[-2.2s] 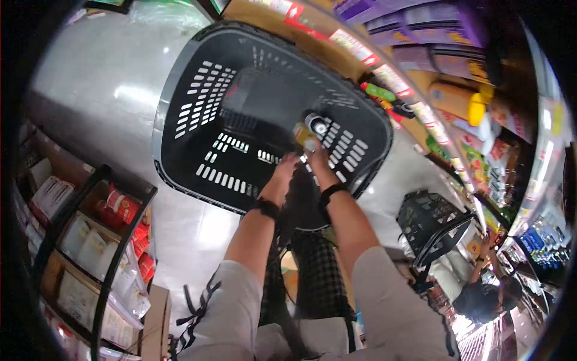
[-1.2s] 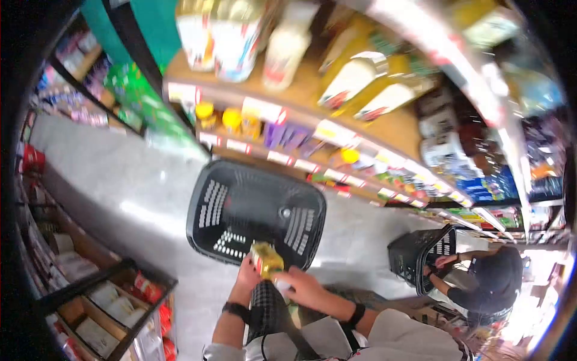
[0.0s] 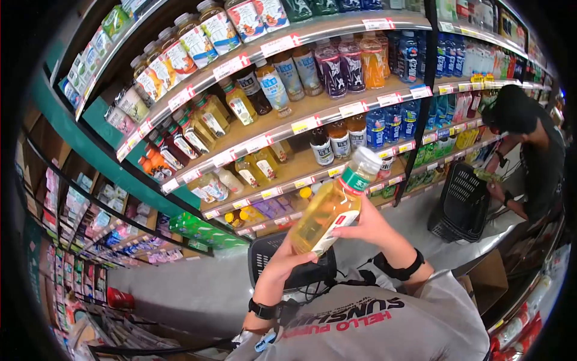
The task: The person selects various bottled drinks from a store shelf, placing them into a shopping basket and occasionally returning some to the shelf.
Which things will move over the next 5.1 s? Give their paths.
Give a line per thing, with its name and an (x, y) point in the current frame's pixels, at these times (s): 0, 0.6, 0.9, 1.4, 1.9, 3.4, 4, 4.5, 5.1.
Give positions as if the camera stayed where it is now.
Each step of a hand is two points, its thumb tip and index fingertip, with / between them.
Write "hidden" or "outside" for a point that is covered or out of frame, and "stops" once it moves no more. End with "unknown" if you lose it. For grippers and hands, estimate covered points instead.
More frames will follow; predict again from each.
yellow tea bottle with green neck band: (332, 208) (299, 192) (265, 157) (243, 120) (239, 112) stops
left hand: (315, 255)/(310, 221) (254, 232)/(262, 223) (231, 216)/(239, 210) (241, 144)/(228, 127) (246, 136)/(229, 119) (216, 236)/(220, 232) (234, 236)/(240, 231) (315, 267)/(319, 265) (304, 258)/(307, 258)
right hand: (331, 234)/(335, 185) (289, 207)/(303, 178) (254, 166)/(256, 139) (241, 126)/(238, 102) (234, 117)/(243, 94) (204, 238)/(250, 245) (270, 219)/(260, 152) (337, 238)/(335, 238) (304, 252)/(303, 249)

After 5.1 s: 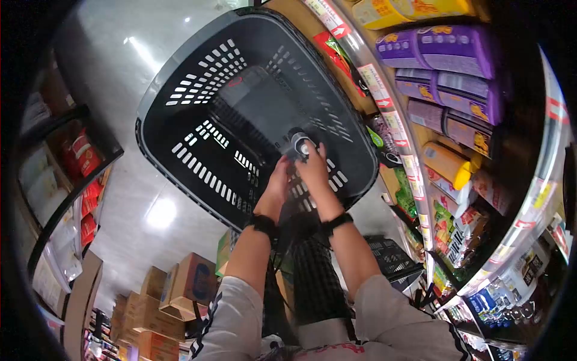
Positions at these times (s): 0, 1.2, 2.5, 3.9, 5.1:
small dark oolong tea bottle: (300, 143) outside hidden hidden hidden
left hand: (288, 160)/(287, 155) outside unknown
right hand: (302, 157)/(308, 146) outside unknown

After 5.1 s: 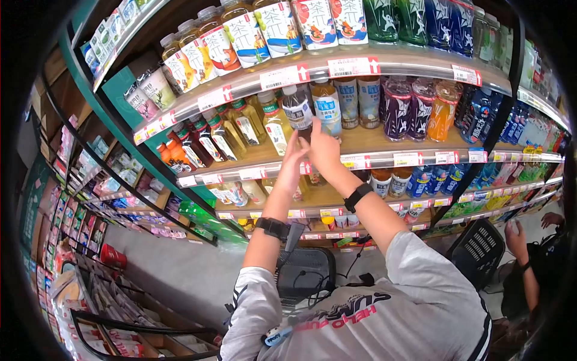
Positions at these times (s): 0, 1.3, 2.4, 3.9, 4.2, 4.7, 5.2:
blue sports drink bottle: (417, 182) (417, 182) (417, 182) (420, 181) (419, 183) (420, 191) (389, 258)
left hand: (303, 150)/(297, 132) (371, 254)/(372, 247) (369, 251)/(370, 247) (425, 191)/(426, 175) (431, 176)/(427, 164) (421, 196)/(419, 189) (374, 246)/(377, 252)
right hand: (302, 140)/(315, 123) (392, 255)/(388, 243) (406, 264)/(402, 253) (431, 180)/(432, 170) (423, 161)/(425, 153) (431, 193)/(437, 184) (393, 254)/(396, 246)

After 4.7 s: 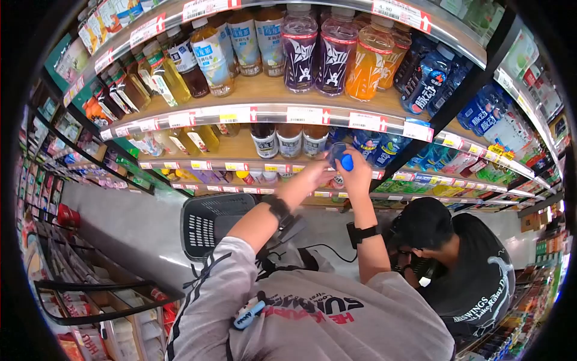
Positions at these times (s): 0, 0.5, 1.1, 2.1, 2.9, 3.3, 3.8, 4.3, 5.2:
blue sports drink bottle: (340, 157) (291, 225) (239, 235) (250, 232) stops
blue sports drink bottle: (365, 143) (365, 143) (365, 143) (365, 143) (361, 148) (355, 161) (260, 229) (240, 217) (247, 220)
left hand: (331, 163)/(333, 155) (274, 210)/(281, 217) (231, 252)/(229, 249) (224, 242)/(226, 240) (338, 162)/(337, 141) (328, 163)/(338, 156) (246, 221)/(250, 223) (233, 233)/(236, 231) (220, 227)/(225, 226)
right hand: (339, 162)/(348, 153) (285, 225)/(289, 217) (231, 235)/(232, 228) (234, 233)/(238, 231) (364, 128)/(380, 119) (338, 166)/(349, 154) (249, 232)/(251, 221) (232, 217)/(235, 210) (241, 221)/(247, 217)

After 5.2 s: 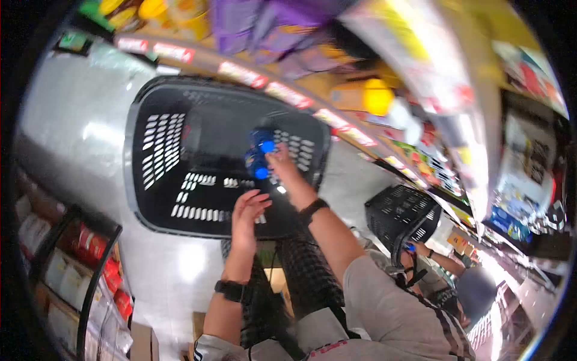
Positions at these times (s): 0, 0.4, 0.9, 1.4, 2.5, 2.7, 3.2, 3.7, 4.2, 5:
blue sports drink bottle: (509, 219) (509, 219) (503, 220) (502, 245) (249, 176) (243, 144) (244, 129) (250, 128) stops
large amber tea bottle with white label: (531, 227) (531, 227) (531, 227) (531, 227) (531, 227) (531, 227) (531, 227) (531, 227) (531, 227) (449, 259)
left hand: (254, 202)/(257, 191) (448, 255)/(454, 244) (502, 259)/(513, 237) (513, 263)/(512, 241) (240, 205)/(235, 190) (238, 198)/(237, 186) (217, 200)/(221, 193) (256, 187)/(257, 175) (499, 253)/(516, 246) (441, 278)/(470, 246)
right hand: (265, 154)/(276, 146) (426, 234)/(428, 223) (528, 235)/(533, 236) (510, 263)/(516, 266) (260, 198)/(274, 184) (241, 154)/(259, 146) (252, 127)/(246, 136) (278, 152)/(274, 149) (519, 239)/(524, 238) (430, 284)/(450, 246)

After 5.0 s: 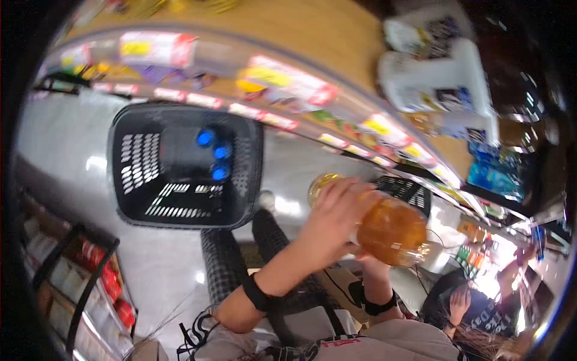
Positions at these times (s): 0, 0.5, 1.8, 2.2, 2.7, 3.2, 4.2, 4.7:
large amber tea bottle with white label: (371, 219) (198, 201) (206, 160) stops
large amber tea bottle with white label: (469, 126) (469, 126) (469, 126) (492, 125) (475, 204) (281, 231) (204, 184) (197, 177)
left hand: (360, 244)/(379, 192) (186, 206)/(186, 183) (231, 156)/(245, 147) (448, 167)/(477, 130) (459, 234)/(479, 215) (266, 245)/(261, 208) (206, 196)/(207, 190) (192, 179)/(197, 178)
right hand: (344, 251)/(373, 204) (203, 212)/(216, 204) (256, 167)/(253, 156) (481, 131)/(506, 129) (448, 200)/(478, 186) (263, 251)/(279, 218) (205, 194)/(206, 191) (195, 187)/(200, 186)

